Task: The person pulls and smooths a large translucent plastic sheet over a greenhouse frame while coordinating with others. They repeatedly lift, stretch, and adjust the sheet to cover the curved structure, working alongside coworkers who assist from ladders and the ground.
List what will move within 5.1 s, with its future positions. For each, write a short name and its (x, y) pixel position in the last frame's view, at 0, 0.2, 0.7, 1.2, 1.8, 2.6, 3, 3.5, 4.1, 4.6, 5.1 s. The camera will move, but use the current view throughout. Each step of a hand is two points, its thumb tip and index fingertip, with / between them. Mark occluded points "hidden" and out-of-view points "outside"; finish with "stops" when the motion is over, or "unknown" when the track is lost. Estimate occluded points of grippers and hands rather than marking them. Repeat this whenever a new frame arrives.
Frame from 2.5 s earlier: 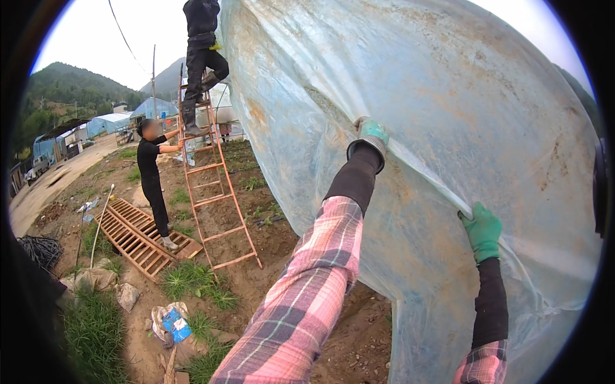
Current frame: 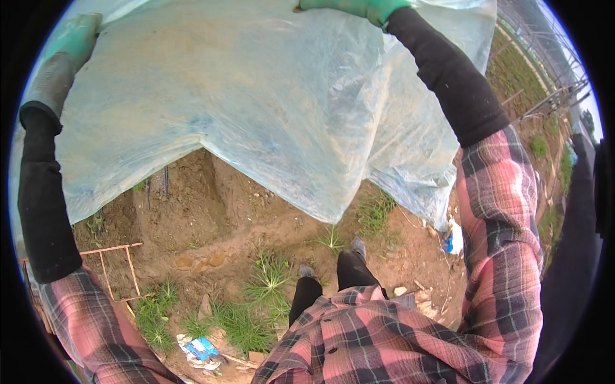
large translucent plastic sheet: (264, 82) (236, 53) (318, 92) (306, 84) (271, 34) outside outside outside outside outside outside
left hand: (89, 26)/(91, 22) (93, 28)/(97, 26) (242, 18)/outside (241, 22)/outside (210, 26)/(211, 14) (127, 97)/(126, 94) (124, 97)/(123, 96) (120, 104)/(119, 98) (119, 102)/(118, 99) (119, 102)/(115, 101) (126, 94)/(123, 93)
right hand: outside (301, 11)/outside (272, 25)/(282, 3) (274, 18)/(286, 2) (272, 12)/outside outside outside outside outside outside outside

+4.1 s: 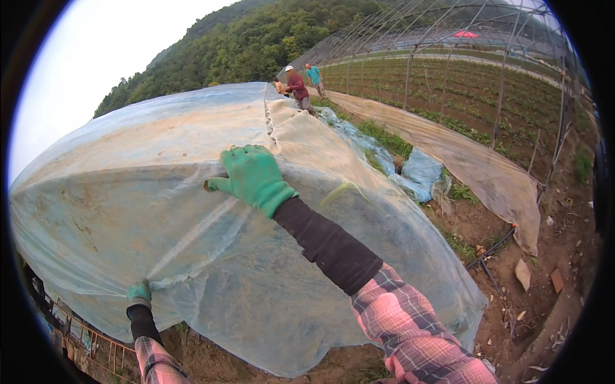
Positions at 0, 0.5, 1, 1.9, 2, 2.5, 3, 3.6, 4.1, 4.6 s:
large translucent plastic sheet: (216, 235) (217, 234) (212, 230) (215, 240) (209, 243) (216, 242) (201, 244) (200, 246) (184, 263) (187, 264)
left hand: (146, 288)/(145, 286) (146, 288)/(144, 286) (149, 285)/(148, 284) (149, 286)/(149, 282) (147, 287)/(147, 283) (149, 283)/(149, 281) (149, 284)/(150, 282) (150, 278)/(151, 277) (152, 276)/(155, 275) (154, 281)/(153, 275)
right hand: (212, 188)/(229, 158) (208, 183)/(235, 157) (240, 140)/(253, 126) (308, 187)/(317, 158) (324, 185)/(334, 159) (363, 204)/(374, 175) (216, 182)/(226, 140) (227, 190)/(229, 145) (231, 185)/(232, 140) (235, 180)/(232, 135)

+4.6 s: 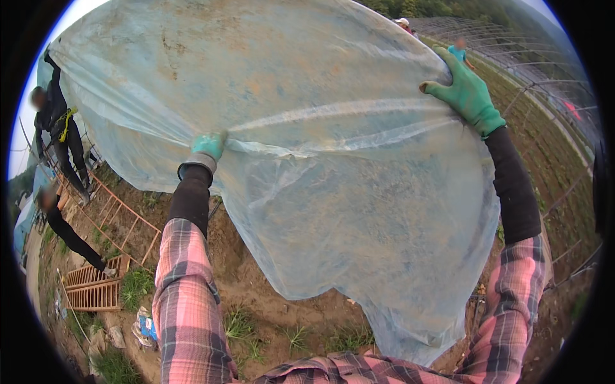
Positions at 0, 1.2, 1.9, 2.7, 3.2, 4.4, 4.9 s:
large translucent plastic sheet: (293, 139) (296, 133) (293, 132) (298, 129) (302, 129) (294, 131) (271, 134)
left hand: (218, 145)/(222, 138) (219, 140)/(220, 138) (219, 141)/(222, 138) (219, 140)/(221, 137) (217, 142)/(221, 137) (202, 150)/(206, 143) (224, 137)/(223, 134)
right hand: (425, 88)/(437, 50) (327, 154)/(330, 142) (328, 153)/(332, 142) (329, 150)/(330, 141) (328, 149)/(331, 140) (314, 144)/(314, 141) (334, 149)/(338, 137)

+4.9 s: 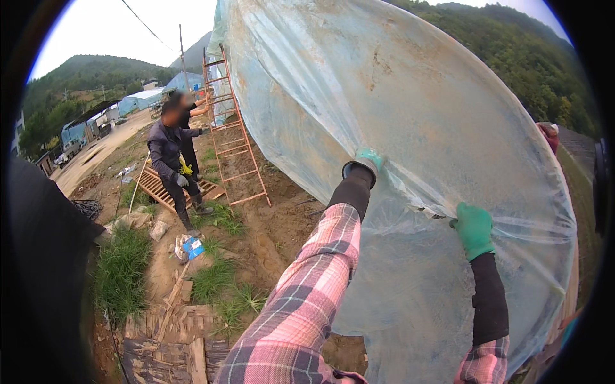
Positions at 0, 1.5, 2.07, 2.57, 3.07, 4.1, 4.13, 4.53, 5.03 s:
left hand: (381, 161)/(381, 158) (398, 164)/(400, 163) stops
right hand: (455, 223)/(463, 215) (474, 229)/(482, 220) (473, 226)/(481, 216) stops

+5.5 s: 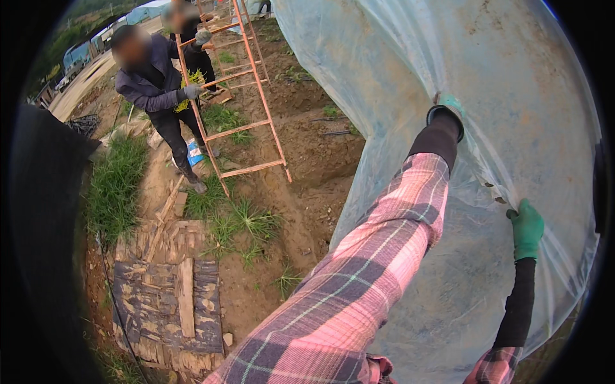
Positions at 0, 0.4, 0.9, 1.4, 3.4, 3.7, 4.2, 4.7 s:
left hand: (452, 117)/(452, 112) (456, 122)/(456, 117) (456, 118)/(454, 114) (458, 119)/(456, 115) (464, 124)/(463, 118) (464, 122)/(463, 117) (464, 121)/(463, 117) (454, 118)/(455, 115)
right hand: (512, 214)/(522, 210) (514, 217)/(524, 213) (515, 214)/(524, 211) (516, 216)/(526, 212) (522, 214)/(531, 214) (522, 214)/(532, 214) (524, 215)/(533, 216) (515, 215)/(526, 215)

